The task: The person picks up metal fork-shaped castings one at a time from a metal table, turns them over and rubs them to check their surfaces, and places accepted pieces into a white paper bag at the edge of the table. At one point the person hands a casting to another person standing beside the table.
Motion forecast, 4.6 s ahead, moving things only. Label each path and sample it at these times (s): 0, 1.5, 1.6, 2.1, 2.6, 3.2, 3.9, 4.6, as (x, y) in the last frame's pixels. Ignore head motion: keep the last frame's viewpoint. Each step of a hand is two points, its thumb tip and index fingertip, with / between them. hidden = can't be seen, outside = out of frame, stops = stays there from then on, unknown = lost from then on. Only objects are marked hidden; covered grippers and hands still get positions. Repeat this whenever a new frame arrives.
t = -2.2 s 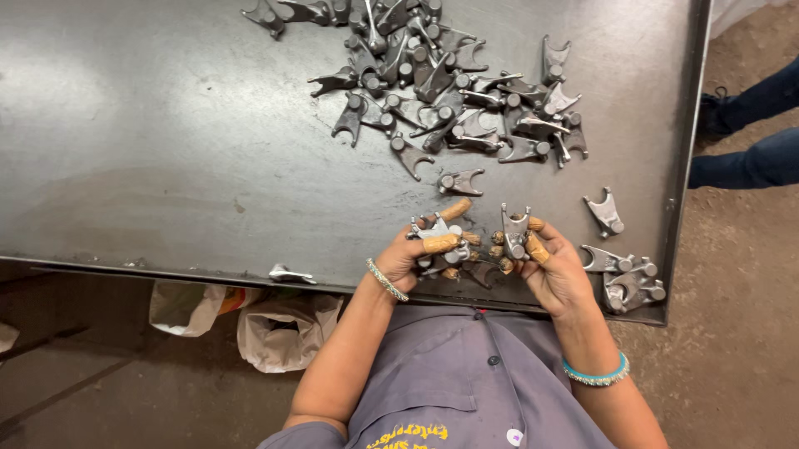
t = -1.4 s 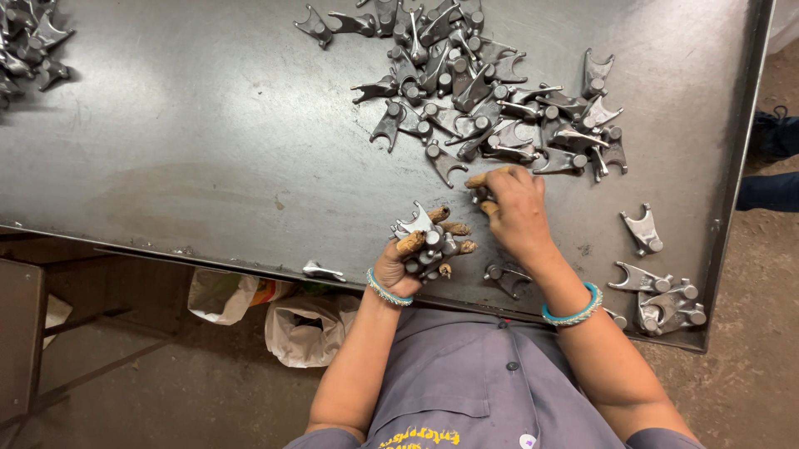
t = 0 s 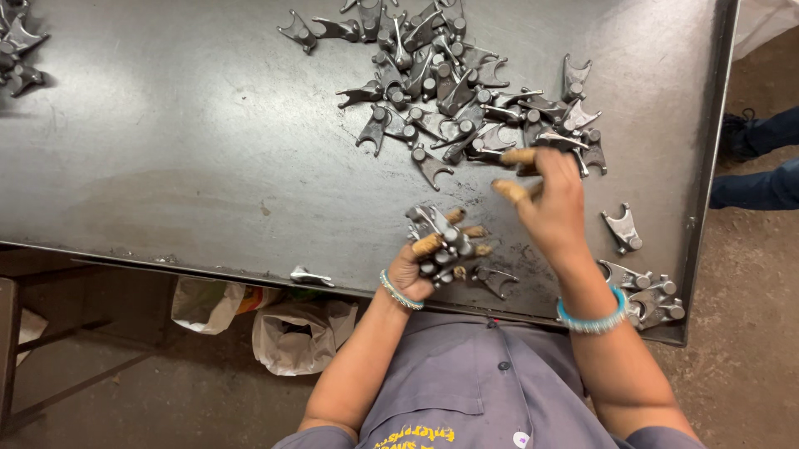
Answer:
bunch of metal fork castings: (439, 243) (525, 160) (521, 161) (535, 154) (663, 145) (685, 158) outside hidden
metal fork casting: hidden (515, 222) (515, 223) (544, 236) (541, 241) (533, 251) (545, 243) (521, 233)
left hand: (432, 245)/(456, 225) (519, 164)/(523, 149) (516, 165)/(522, 153) (529, 152)/(540, 144) (665, 176)/(680, 122) (696, 188)/(720, 158) (565, 176)/(584, 153) (481, 214)/(500, 215)
right hand: (497, 187)/(512, 161) (513, 236)/(533, 216) (519, 239)/(542, 222) (579, 247)/(559, 239) (576, 253)/(566, 243) (558, 256)/(550, 247) (585, 247)/(555, 244) (516, 254)/(546, 235)

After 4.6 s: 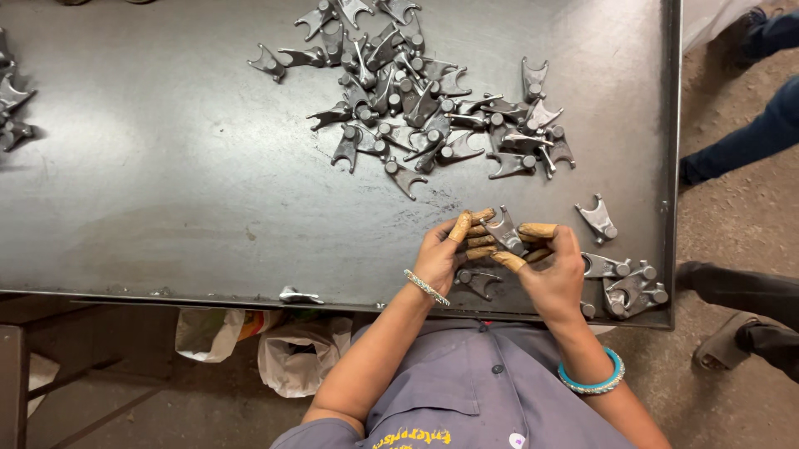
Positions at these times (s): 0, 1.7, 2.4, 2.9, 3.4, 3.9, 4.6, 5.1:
large white bag: hidden (512, 61) (512, 61) (616, 71) (589, 70) (551, 68) stops
metal fork casting: hidden hidden (482, 246) (487, 259) (490, 261) (510, 251) (408, 214) (439, 224)
metal fork casting: hidden hidden (489, 228) (489, 228) (489, 228) hidden hidden (523, 252)
left hand: (464, 218)/(484, 217) (218, 400)/(221, 411) (382, 187)/(362, 160) (509, 68)/(492, 35) unknown
right hand: (501, 254)/(529, 232) (518, 194)/(538, 151) (498, 270)/(499, 244) (494, 281)/(506, 250) (489, 281)/(514, 256) (534, 255)/(523, 251) (477, 235)/(466, 213) (538, 248)/(533, 217)

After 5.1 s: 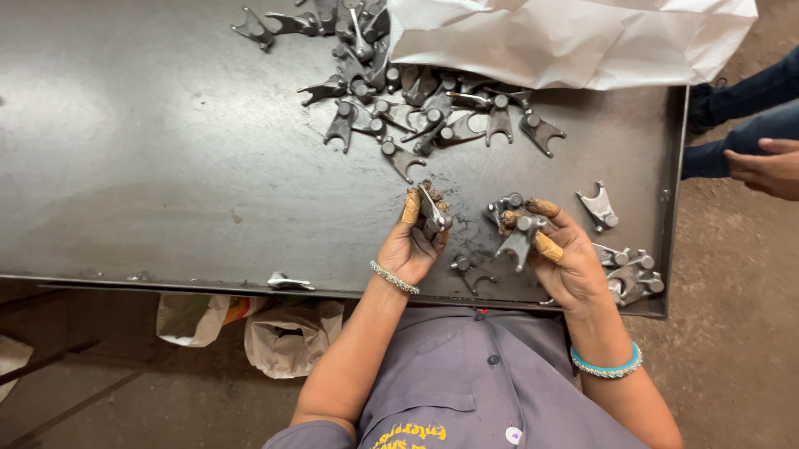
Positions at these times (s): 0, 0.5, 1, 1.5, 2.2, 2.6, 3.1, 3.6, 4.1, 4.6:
metal fork casting: (433, 208) (447, 229) hidden hidden hidden hidden hidden hidden hidden hidden
metal fork casting: (521, 239) (533, 246) (433, 240) (399, 231) (444, 243) (451, 253) (475, 233) hidden hidden hidden
metal fork casting: (497, 213) (497, 213) (503, 212) (491, 229) (507, 236) (509, 229) (505, 216) (634, 146) hidden hidden
left hand: (409, 201)/(426, 196) (425, 203)/(451, 198) (412, 198)/(455, 206) (377, 196)/(413, 193) (468, 239)/(474, 238) (474, 230)/(489, 234) (463, 186)/(512, 196) (657, 165)/(654, 135) (745, 142)/(785, 114) (484, 92)/(476, 68)
right hand: (536, 236)/(531, 204) (542, 243)/(539, 214) (496, 221)/(502, 208) (486, 246)/(498, 223) (530, 253)/(539, 217) (530, 238)/(517, 226) (497, 240)/(523, 216) (654, 248)/(667, 245) (661, 259)/(671, 259) (557, 216)/(573, 197)

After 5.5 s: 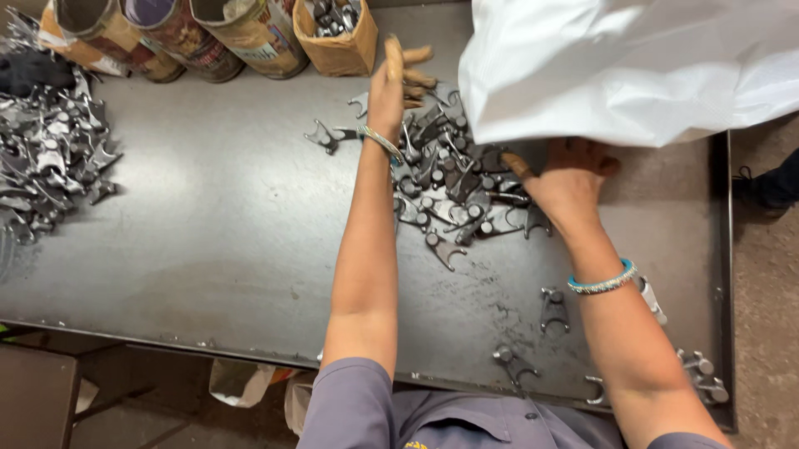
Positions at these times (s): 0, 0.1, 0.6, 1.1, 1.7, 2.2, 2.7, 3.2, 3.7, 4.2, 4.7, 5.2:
large white bag: (624, 70) (624, 70) (624, 70) (624, 70) (620, 92) (588, 126) (590, 123) (574, 149) stops
pile of metal fork castings: (449, 175) (451, 175) (441, 208) (464, 257) (455, 243) stops
metal fork casting: hidden hidden hidden hidden hidden (552, 236) (552, 229) (581, 307) (569, 315) hidden hidden hidden
metal fork casting: (553, 309) (553, 309) (553, 309) (553, 309) (553, 309) (553, 309) (553, 309) (553, 309) (551, 302) (550, 297) (548, 329) (534, 334)
left hand: (414, 56)/(428, 51) (430, 81)/(426, 64) (445, 151)/(446, 120) (452, 188)/(438, 163) (514, 108)/(517, 73) (462, 54)/(454, 43) (481, 102)/(443, 44) (469, 160)/(405, 117) (460, 159)/(421, 117) (463, 177)/(420, 142) (508, 327)/(495, 289) (506, 333)/(498, 306)
right hand: (505, 162)/(551, 118) (515, 155)/(565, 116) (452, 198)/(484, 156) (538, 246)/(550, 224) (532, 175)/(547, 144) (543, 201)/(549, 183) (536, 239)/(558, 220) (604, 302)/(588, 278) (550, 296)/(547, 280) (525, 302)/(554, 278) (571, 328)/(579, 304) (563, 331)/(566, 305)

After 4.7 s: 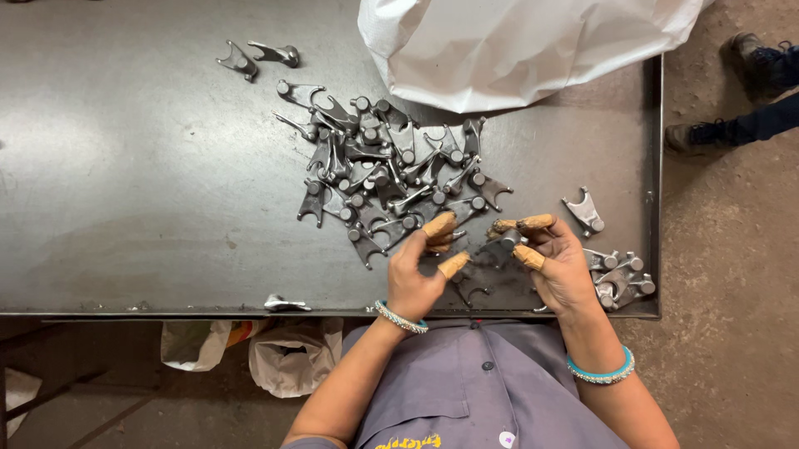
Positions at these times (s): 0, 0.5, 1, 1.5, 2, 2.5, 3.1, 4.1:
metal fork casting: (497, 251) (484, 256) (474, 259) (452, 260) (198, 327) hidden hidden hidden
dark metal fork casting: (468, 288) (468, 288) (470, 278) (472, 270) (474, 263) (494, 251) (490, 271) (472, 266)
left hand: (460, 253)/(444, 217) (459, 261)/(449, 235) (446, 257)/(436, 233) (431, 254)/(425, 241) (191, 335)/(180, 344) (244, 400)/(239, 414) (352, 263)/(310, 233) (398, 231)/(379, 210)
right hand: (519, 248)/(526, 225) (512, 253)/(513, 228) (498, 262)/(505, 232) (474, 267)/(482, 237) (486, 262)/(489, 244) (516, 248)/(516, 236) (492, 272)/(495, 254) (501, 266)/(494, 233)

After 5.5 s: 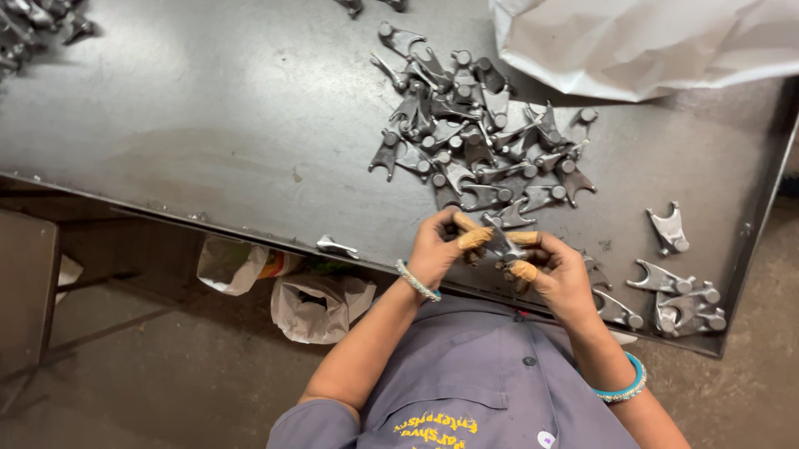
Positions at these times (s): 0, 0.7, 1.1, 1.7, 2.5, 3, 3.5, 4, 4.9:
dark metal fork casting: (499, 243) (199, 265) hidden hidden hidden hidden hidden hidden hidden
metal fork casting: hidden hidden hidden (523, 241) (513, 240) (517, 239) (455, 214) (473, 225) (446, 236)
metal fork casting: (542, 197) (542, 197) (542, 197) (542, 197) (542, 197) (542, 197) (536, 211) (565, 237) (454, 232)
metal fork casting: hidden hidden hidden (500, 192) (500, 192) (500, 192) (500, 192) (500, 192) (526, 216)
left hand: (478, 231)/(474, 226) (176, 267)/(194, 277) (180, 250)/(179, 255) (339, 158)/(328, 138) (468, 209)/(466, 193) (481, 217)/(512, 224) (486, 222)/(470, 185) (496, 233)/(492, 209) (445, 204)/(472, 205)
right hand: (514, 260)/(513, 237) (542, 240)/(547, 221) (539, 246)/(562, 232) (534, 248)/(561, 234) (525, 257)/(530, 247) (536, 256)/(541, 244) (531, 227)/(547, 193) (570, 251)/(586, 229) (526, 230)/(529, 203)

